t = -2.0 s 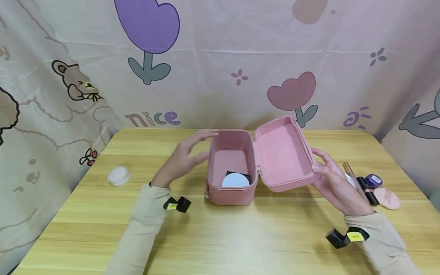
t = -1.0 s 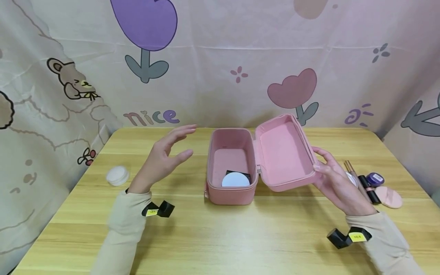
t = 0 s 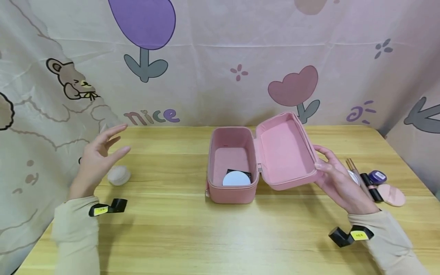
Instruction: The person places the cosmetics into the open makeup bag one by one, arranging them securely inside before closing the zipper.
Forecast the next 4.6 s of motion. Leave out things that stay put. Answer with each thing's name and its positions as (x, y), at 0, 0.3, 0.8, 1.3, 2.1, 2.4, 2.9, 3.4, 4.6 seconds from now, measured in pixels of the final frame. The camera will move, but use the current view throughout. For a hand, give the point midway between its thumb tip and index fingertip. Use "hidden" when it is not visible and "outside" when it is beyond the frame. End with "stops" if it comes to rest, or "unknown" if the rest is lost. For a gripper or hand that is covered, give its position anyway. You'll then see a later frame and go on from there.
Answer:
small round translucent powder jar: (119, 175) (119, 175) (119, 175) (119, 175) (119, 175) (119, 175) (118, 175) (119, 174) (135, 161)
left hand: (121, 138) (107, 140) (104, 147) (101, 158) (102, 169) (107, 171) (110, 172) (112, 170) (128, 156)

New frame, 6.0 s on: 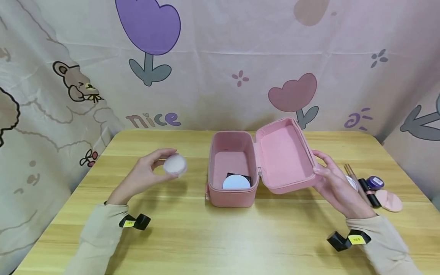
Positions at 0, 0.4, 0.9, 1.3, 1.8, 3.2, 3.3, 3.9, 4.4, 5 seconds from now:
small round translucent powder jar: (175, 165) (188, 172) (196, 175) (199, 174) (211, 172) (243, 176) (243, 176) (244, 176) (243, 182) (243, 182)
left hand: (170, 165) (183, 172) (191, 174) (195, 173) (208, 172) (243, 178) (244, 178) (244, 177) (243, 157) (228, 149)

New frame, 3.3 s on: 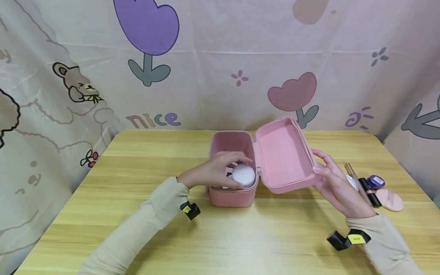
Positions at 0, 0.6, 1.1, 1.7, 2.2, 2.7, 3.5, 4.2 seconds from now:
left hand: (243, 178) (244, 177) (241, 157) (227, 149) (200, 154) (206, 162) unknown
right hand: (309, 159) (309, 160) (310, 160) (310, 159) (310, 159) (310, 159) (311, 160) (354, 144)

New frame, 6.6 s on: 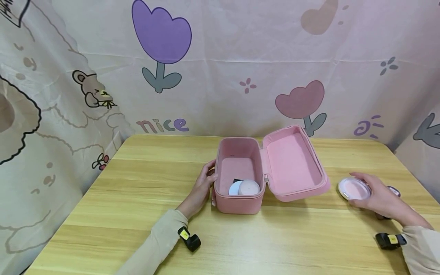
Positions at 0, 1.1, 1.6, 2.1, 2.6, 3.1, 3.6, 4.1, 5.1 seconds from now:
round pink compact with clear lid: (354, 189) (356, 186) (356, 183) (357, 179) (354, 178) (358, 178) (360, 177) (355, 184) (336, 190)
right hand: (349, 189) (352, 185) (351, 182) (353, 179) (350, 178) (351, 177) (353, 177) (351, 184) (336, 196)

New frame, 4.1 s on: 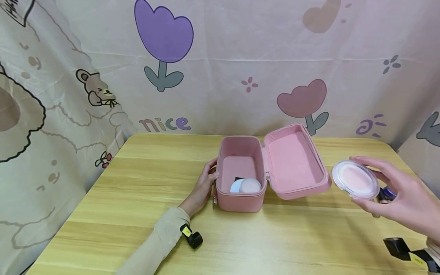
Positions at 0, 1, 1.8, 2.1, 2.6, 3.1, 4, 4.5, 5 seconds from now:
round pink compact with clear lid: (355, 180) (339, 190) (312, 203) (297, 213) (280, 226) (270, 224) (259, 170) (251, 152) (247, 139)
right hand: (353, 183) (337, 195) (308, 211) (293, 222) (276, 237) (264, 234) (252, 175) (245, 153) (241, 141)

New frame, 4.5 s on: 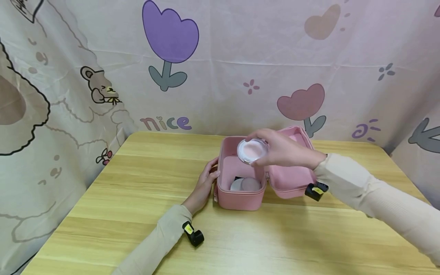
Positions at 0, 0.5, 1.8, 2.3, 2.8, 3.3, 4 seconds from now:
round pink compact with clear lid: (252, 151) (249, 139) (244, 139) (234, 171) stops
right hand: (247, 153) (243, 141) (240, 141) (240, 141) (240, 139) (249, 122) (299, 127)

